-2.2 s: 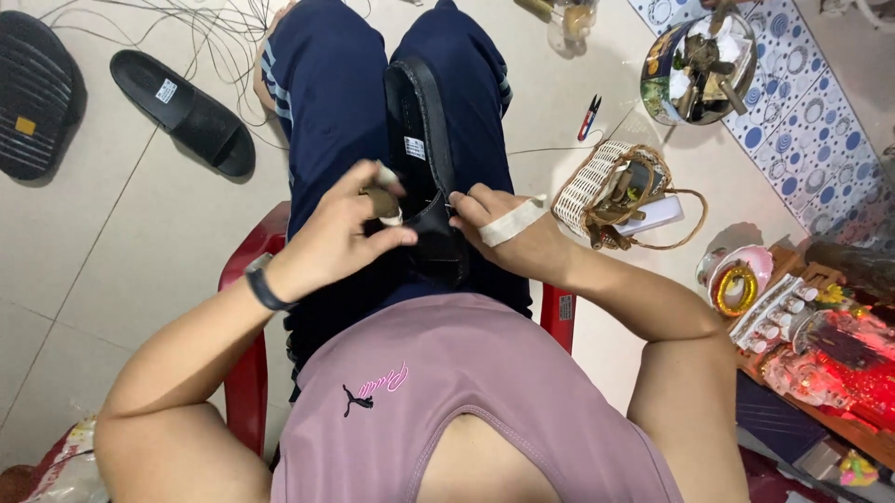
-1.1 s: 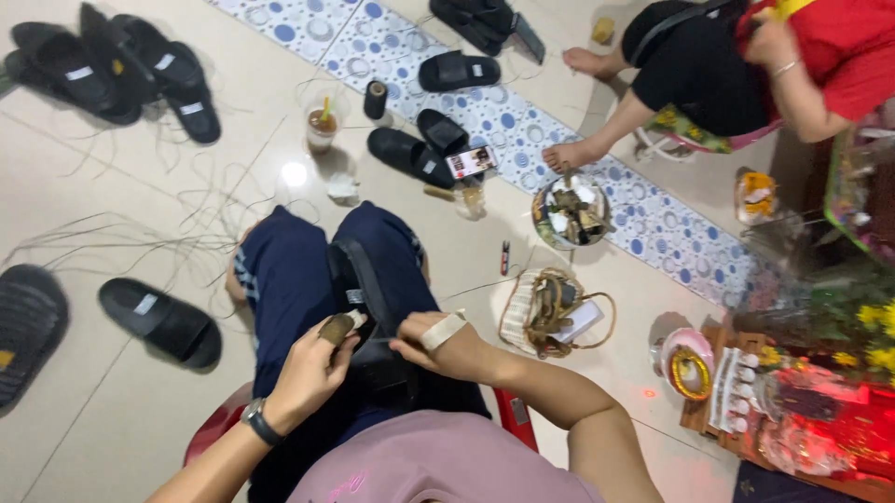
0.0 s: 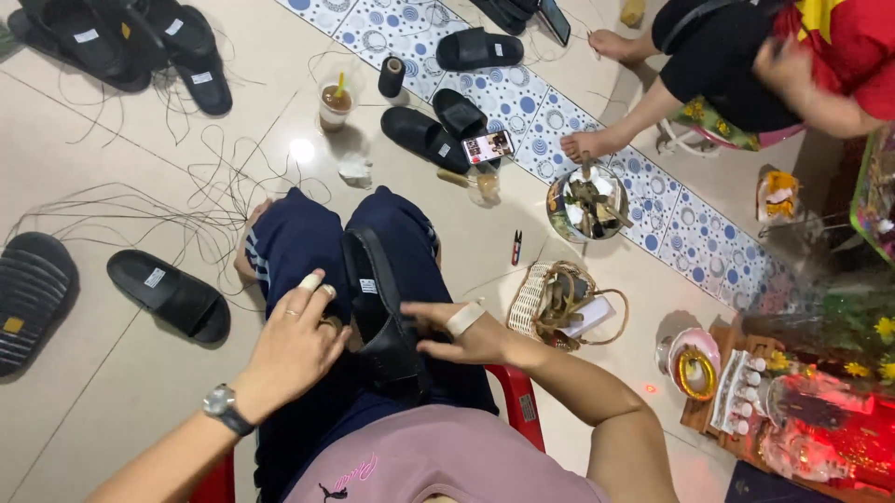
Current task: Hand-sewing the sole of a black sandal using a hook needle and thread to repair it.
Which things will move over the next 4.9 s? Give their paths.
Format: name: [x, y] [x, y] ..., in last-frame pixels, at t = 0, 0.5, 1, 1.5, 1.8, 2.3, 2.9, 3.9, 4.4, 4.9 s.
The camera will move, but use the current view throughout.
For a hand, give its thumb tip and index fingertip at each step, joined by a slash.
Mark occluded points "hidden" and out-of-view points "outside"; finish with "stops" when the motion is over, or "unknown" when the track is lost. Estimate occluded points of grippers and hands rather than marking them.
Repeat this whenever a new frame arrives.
black sewing thread: [468, 289] [485, 274] [473, 281] [465, 276] [459, 270] [449, 261] [380, 326] [379, 324] [349, 320] [371, 328]
left hand: [353, 332]/[334, 337] [307, 236]/[326, 268] [408, 360]/[398, 303] [402, 358]/[379, 303] [401, 355]/[380, 301] [408, 352]/[381, 307] [387, 353]/[360, 342] [340, 332]/[355, 318] [207, 329]/[222, 304] [364, 333]/[344, 336]
right hand: [418, 349]/[403, 303] [412, 321]/[392, 309] [433, 336]/[407, 317] [446, 336]/[419, 321] [437, 329]/[407, 321] [442, 325]/[410, 319] [423, 331]/[415, 320] [424, 341]/[418, 336] unknown

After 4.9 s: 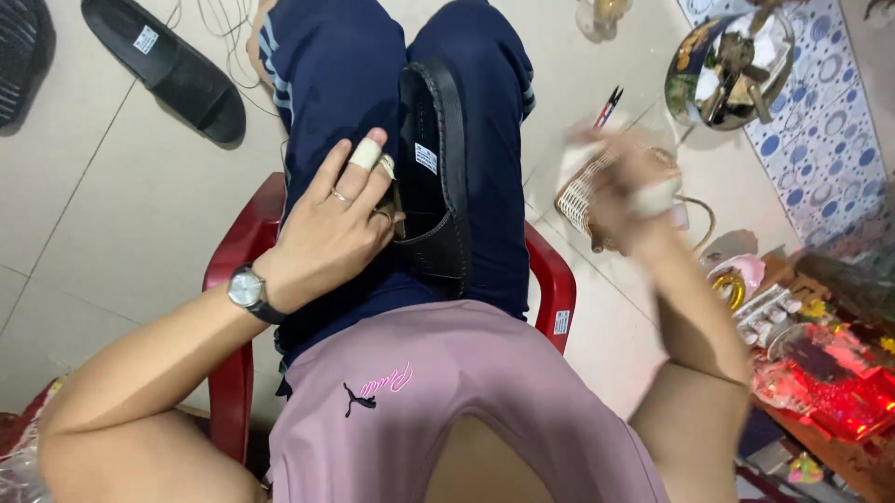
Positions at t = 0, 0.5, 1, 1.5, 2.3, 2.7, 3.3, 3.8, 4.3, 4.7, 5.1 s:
black slide sandal: [434, 179] [432, 183] [438, 178] [436, 175] [443, 196] [438, 194] [441, 192] [425, 175] [437, 171] [442, 170] [436, 178]
hook needle: [478, 236] [479, 241] [468, 217] [457, 208] [458, 295] [463, 276] [469, 251] [474, 230] [469, 207] [474, 202] [462, 206]
black sewing thread: [420, 212] [426, 192] [545, 170] [429, 210] [572, 211] [564, 193] [489, 187] [408, 181] [419, 192] [426, 198] [432, 205]
left hand: [409, 217]/[382, 211] [415, 84]/[429, 131] [452, 257]/[441, 184] [438, 252]/[415, 206] [393, 189]/[396, 188] [397, 217]/[389, 219] [380, 184]/[385, 159] [363, 89]/[381, 138] [452, 252]/[433, 188] [476, 245]/[454, 179] [430, 233]/[403, 216]
right hand: [618, 178]/[613, 137] [469, 209]/[452, 189] [500, 226]/[464, 207] [468, 222]/[468, 211] [490, 297]/[454, 278] [507, 239]/[495, 229] [622, 205]/[645, 151] [480, 197]/[442, 187] [502, 213]/[465, 197] [513, 218]/[475, 189] [479, 220]/[470, 205]

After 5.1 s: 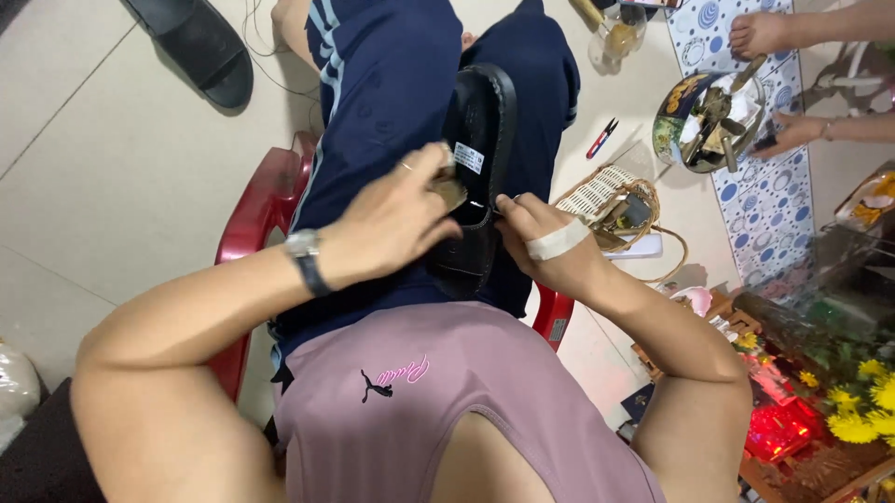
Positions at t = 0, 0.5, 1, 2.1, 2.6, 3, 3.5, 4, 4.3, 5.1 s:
hook needle: [489, 208] [493, 215] [501, 238] hidden [501, 243] [511, 234] [495, 204] [488, 201] [491, 205] [494, 213]
black sewing thread: [467, 204] [470, 210] [471, 210] [435, 188] hidden hidden hidden [467, 195] [478, 202] [467, 196]
left hand: [462, 231]/[435, 212] [465, 213]/[453, 205] [433, 211]/[429, 215] [266, 97]/[293, 54] [470, 137]/[483, 184] [465, 228]/[430, 221] [472, 247]/[460, 179] [475, 232]/[447, 207] [469, 203]/[471, 187] [454, 221]/[445, 186]
right hand: [503, 224]/[498, 208] [512, 227]/[502, 207] [499, 250]/[493, 245] [811, 201]/[798, 203] [512, 204]/[483, 187] [511, 245]/[510, 194] [535, 218]/[500, 197] [504, 216]/[495, 199] [501, 217]/[495, 196] [501, 226]/[494, 223]

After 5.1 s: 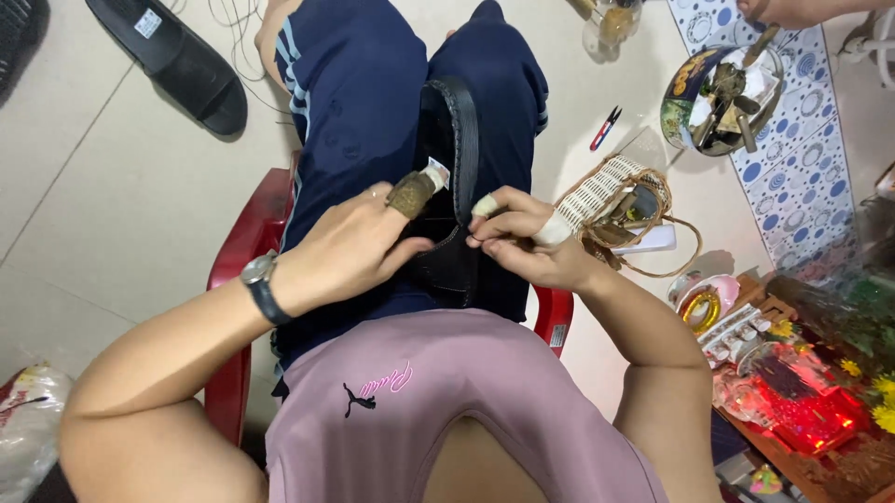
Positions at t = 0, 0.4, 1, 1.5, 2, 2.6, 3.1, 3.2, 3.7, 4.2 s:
black slide sandal: [446, 190] [447, 195] [436, 199] [438, 206] [434, 179] [452, 176] [442, 168] [445, 175] [451, 177] [466, 178]
hook needle: [470, 235] [452, 248] [468, 250] [481, 251] [489, 236] [479, 219] [473, 206] [465, 206] [491, 234] hidden
black sewing thread: [442, 219] [447, 240] [433, 219] [420, 214] [404, 207] [427, 204] [443, 202] [446, 202] [468, 229] hidden
left hand: [431, 246]/[420, 211] [445, 243]/[445, 202] [320, 166]/[324, 120] [455, 134]/[468, 160] [347, 165]/[329, 175] [466, 227]/[442, 201] [443, 210]/[445, 212] [446, 197]/[436, 193] [462, 225]/[446, 193] [425, 238]/[437, 157]
right hand: [478, 248]/[471, 245] [462, 253]/[457, 244] [689, 192]/[698, 182] [504, 210]/[471, 203] [495, 246]/[485, 217] [510, 230]/[478, 200] [484, 219]/[475, 201] [479, 218]/[469, 199] [499, 248]/[486, 226] [449, 238]/[434, 224]

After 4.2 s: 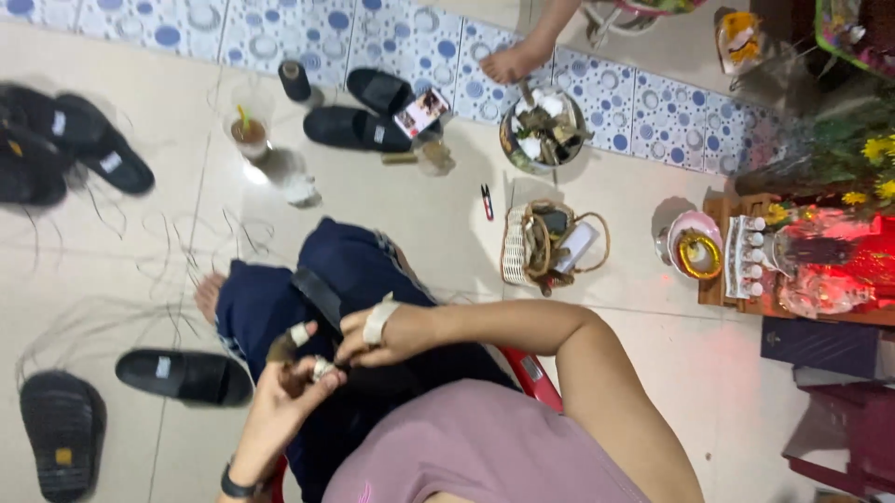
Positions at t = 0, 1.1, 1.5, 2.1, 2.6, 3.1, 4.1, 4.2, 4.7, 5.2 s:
black slide sandal: [333, 324] [341, 320] [341, 324] [329, 319] [322, 321] [333, 321] [327, 311] [330, 310] [338, 301] [327, 321]
hook needle: hidden [378, 323] [368, 323] hidden hidden [366, 301] [363, 316] [364, 315] [379, 299] [359, 319]
left hand: [335, 375]/[314, 324] [337, 360]/[327, 369] [296, 270]/[317, 288] [355, 342]/[348, 343] [177, 423]/[142, 437] [349, 343]/[344, 331] [351, 319]/[331, 316] [353, 316]/[335, 316] [368, 314]/[349, 314] [352, 337]/[345, 351]
right hand: [352, 364]/[341, 362] [388, 334]/[361, 311] [365, 310]/[341, 301] [349, 317]/[316, 306] [373, 302]/[345, 282] [383, 303]/[365, 298] [390, 310]/[355, 308] [388, 313]/[357, 308] [390, 304]/[374, 294] [368, 319]/[356, 313]

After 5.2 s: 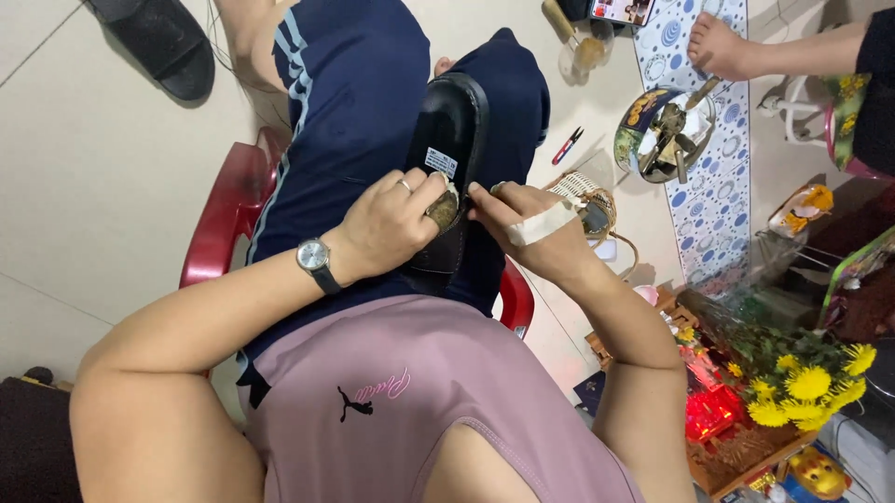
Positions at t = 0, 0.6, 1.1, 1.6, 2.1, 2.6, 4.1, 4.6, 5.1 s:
black slide sandal: [447, 176] [457, 170] [465, 162] [467, 164] [467, 164] [479, 185] [453, 166] stops
hook needle: [468, 198] [464, 194] [487, 223] [491, 216] [494, 210] [498, 202] [493, 200] [476, 187] [475, 201]
black sewing thread: hidden [453, 191] [450, 199] [452, 205] hidden hidden [438, 184] [413, 183] [388, 182]
left hand: [447, 209]/[425, 215] [451, 198]/[438, 193] [429, 174]/[434, 174] [422, 172]/[432, 163] [387, 115]/[396, 100] [476, 49]/[471, 83] [403, 150]/[385, 149] [473, 193]/[441, 172] [472, 217]/[462, 204]
right hand: [477, 207]/[473, 191] [476, 211]/[471, 185] [496, 231]/[490, 217] [516, 218]/[521, 213] [585, 233]/[585, 188] [491, 180]/[483, 156] [514, 216]/[497, 188] [516, 199]/[485, 178] [488, 199]/[481, 180]

